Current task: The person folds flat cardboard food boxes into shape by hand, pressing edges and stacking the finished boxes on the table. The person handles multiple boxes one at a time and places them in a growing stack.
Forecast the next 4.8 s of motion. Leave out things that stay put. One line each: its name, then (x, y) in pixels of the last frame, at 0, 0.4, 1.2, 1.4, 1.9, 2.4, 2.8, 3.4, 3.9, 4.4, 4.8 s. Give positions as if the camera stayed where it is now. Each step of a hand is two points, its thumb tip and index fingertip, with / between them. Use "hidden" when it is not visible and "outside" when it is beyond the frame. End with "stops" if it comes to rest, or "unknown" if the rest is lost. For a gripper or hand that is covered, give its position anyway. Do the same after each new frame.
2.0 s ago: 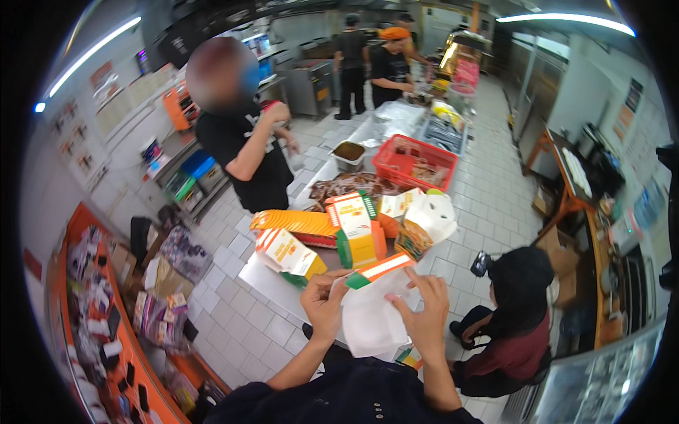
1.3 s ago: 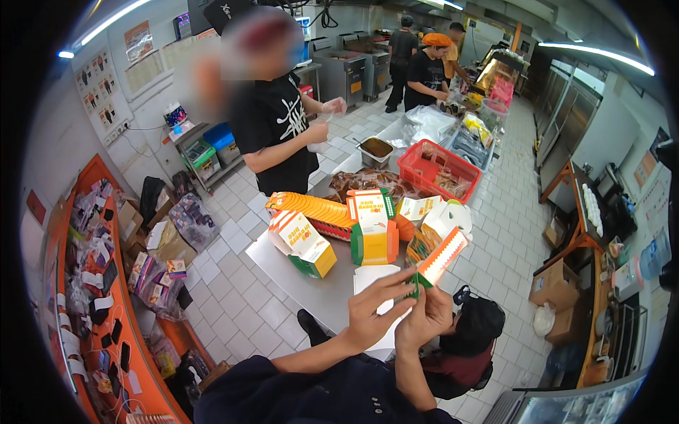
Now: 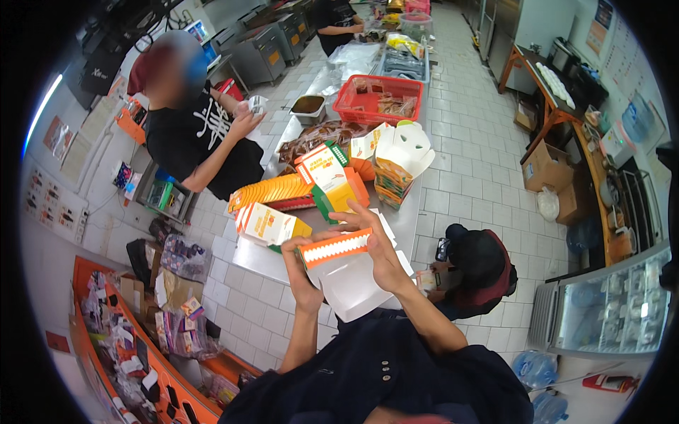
printed cardboard food box: (345, 270) (345, 267) (333, 252) (319, 232) (254, 220) (252, 220) (263, 223) (277, 229) (267, 223) stops
printed cardboard food box: hidden hidden hidden hidden (352, 221) (352, 221) (352, 221) (363, 229) (363, 236) (361, 240) (365, 257)
left hand: (287, 269)/(312, 239) (334, 248)/(330, 253) (327, 240)/(337, 233) (300, 237)/(287, 227) (266, 231)/(265, 223) (258, 228)/(258, 230) (267, 230)/(248, 218) (292, 225)/(282, 213) (288, 229)/(287, 211) (336, 253)/(332, 239) (301, 240)/(337, 248)
right hand: (374, 235)/(349, 201) (353, 234)/(344, 230) (330, 290)/(327, 252) (327, 260)/(334, 232) (267, 244)/(262, 219) (268, 243)/(264, 221) (276, 251)/(273, 226) (352, 269)/(358, 246) (360, 270)/(364, 248) (369, 242)/(383, 216) (367, 249)/(364, 248)

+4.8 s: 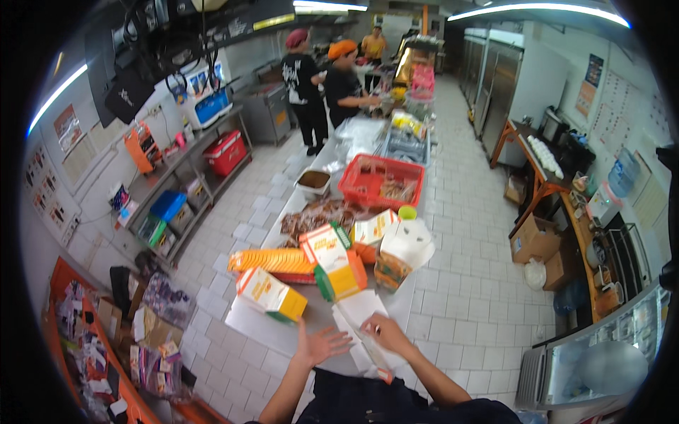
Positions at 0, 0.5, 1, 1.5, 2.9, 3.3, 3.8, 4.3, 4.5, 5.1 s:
printed cardboard food box: (366, 339) (366, 336) (378, 360) (390, 359) (348, 319) (354, 330) (364, 349) (356, 323) (394, 324) (412, 288)
left hand: (303, 317)/(336, 327) (329, 318)/(347, 325) (372, 347)/(372, 335) (377, 344)/(382, 333) (344, 297)/(341, 293) (357, 296)/(358, 293) (369, 328)/(368, 325) (336, 311)/(327, 298) (349, 316)/(335, 288) (368, 329)/(373, 326)
right hand: (366, 331)/(364, 330) (339, 372)/(342, 365) (374, 341)/(376, 330) (387, 335)/(389, 331) (380, 299)/(374, 286) (378, 308)/(374, 302) (374, 325)/(378, 321) (365, 321)/(368, 309) (394, 315)/(392, 297) (393, 363)/(410, 293)

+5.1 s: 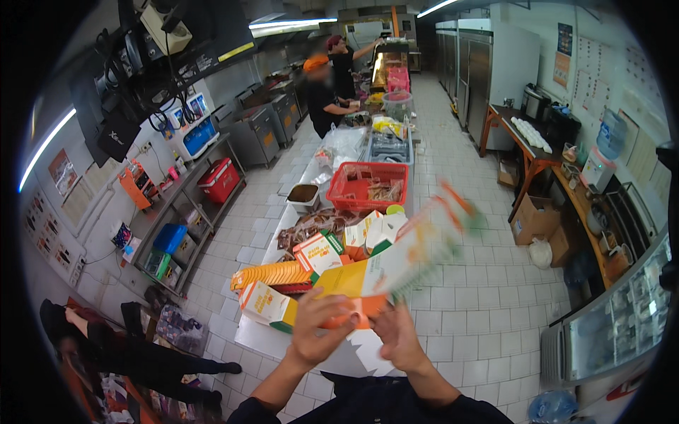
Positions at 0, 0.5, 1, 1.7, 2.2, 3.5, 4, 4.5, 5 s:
printed cardboard food box: (377, 270) (411, 341) (423, 353) (421, 359) (406, 304) (397, 324) (373, 307) (380, 316) (386, 342)
left hand: (350, 319)/(352, 314) (366, 306)/(367, 303) (376, 329)/(380, 322) (380, 329)/(365, 334) (384, 327)/(364, 322) (376, 331)/(362, 310) (368, 307)/(364, 291) (340, 294)/(344, 292) (387, 346)/(385, 330)
right hand: (373, 348)/(386, 279) (380, 326)/(398, 294) (400, 331)/(423, 301) (428, 350)/(459, 327) (413, 293)/(433, 271) (383, 304)/(393, 289) (393, 304)/(385, 291) (402, 301)/(406, 290) (400, 324)/(399, 316)

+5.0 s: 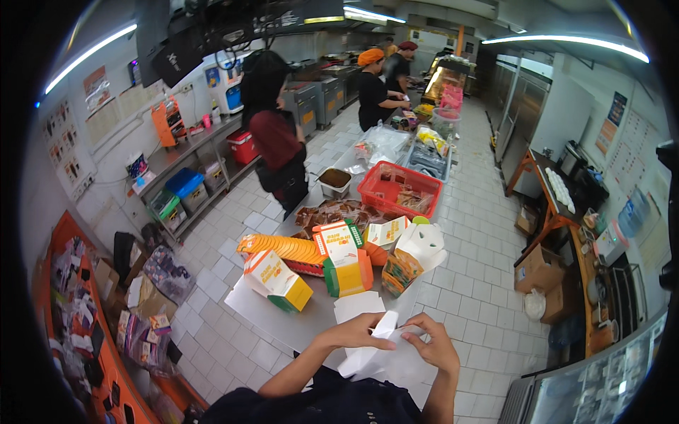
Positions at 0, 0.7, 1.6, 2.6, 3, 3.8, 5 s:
printed cardboard food box: (390, 344) (398, 339) (391, 341) (449, 333) (458, 324) (407, 344) (350, 324)
left hand: (393, 349)/(391, 333) (397, 334)/(405, 312) (391, 316)/(393, 308) (418, 355)/(412, 346) (424, 343)/(423, 334) (390, 340)/(394, 304) (338, 311)/(338, 305)
right hand: (408, 330)/(409, 323) (410, 319)/(410, 312) (399, 323)/(400, 321) (429, 343)/(440, 339) (430, 331)/(431, 336) (450, 368)/(446, 320) (338, 350)/(342, 317)

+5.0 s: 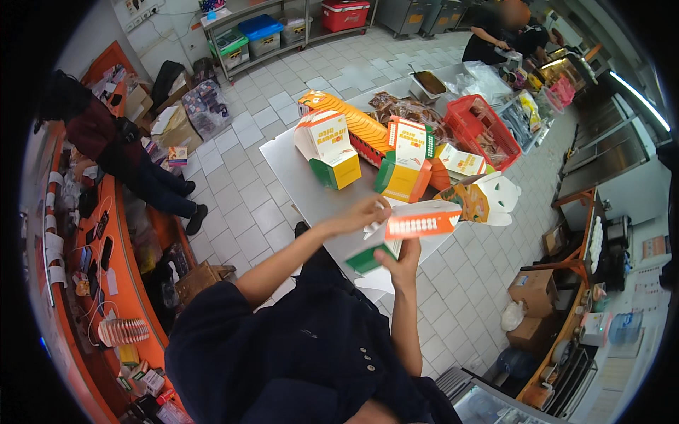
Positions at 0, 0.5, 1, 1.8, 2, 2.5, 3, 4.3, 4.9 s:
printed cardboard food box: (403, 233) (328, 143) (320, 143) (339, 151) stops
printed cardboard food box: (377, 281) (377, 281) (377, 281) (404, 246) (418, 247) (425, 269) (439, 292) (479, 283) (468, 304)
left hand: (385, 211)/(385, 204) (310, 134)/(315, 131) (311, 138)/(305, 127) (365, 197)/(368, 180) (373, 208)/(375, 213) (382, 244)/(386, 234) (400, 247)/(406, 244) (421, 212)/(417, 212) (412, 235)/(411, 235)
right hand: (370, 253)/(391, 220) (323, 168)/(335, 147) (322, 162)/(336, 140) (373, 226)/(381, 223) (390, 234)/(391, 232) (411, 242)/(420, 232) (419, 239)/(421, 237) (432, 241)/(435, 229) (424, 250)/(428, 248)

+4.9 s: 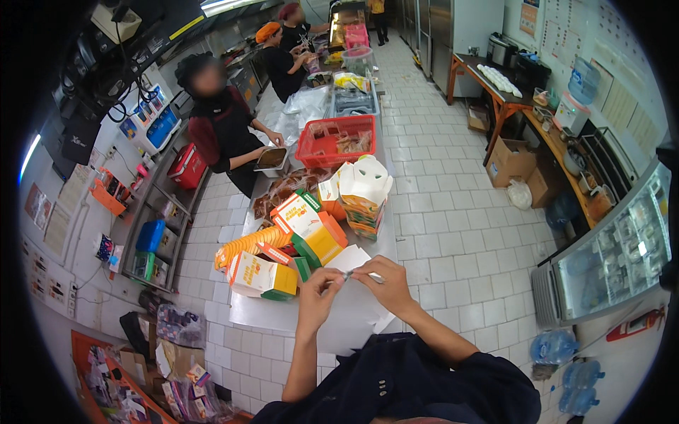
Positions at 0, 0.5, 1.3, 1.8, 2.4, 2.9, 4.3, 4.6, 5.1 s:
printed cardboard food box: (348, 307) (350, 309) (337, 290) (389, 279) (397, 208) (407, 264) (306, 277) (312, 268) (332, 280)
left hand: (340, 278)/(342, 278) (341, 285)/(342, 282) (330, 271)/(324, 261) (369, 279)/(367, 267) (355, 269)/(353, 262) (347, 262)/(345, 253) (313, 265)/(307, 257) (323, 261)/(317, 253) (334, 276)/(328, 267)
right hand: (356, 277)/(356, 273) (355, 282)/(358, 277) (352, 273)/(359, 247) (367, 272)/(353, 238) (370, 252)/(374, 236) (364, 270)/(376, 243) (340, 266)/(338, 257) (343, 264)/(341, 252) (346, 261)/(358, 252)

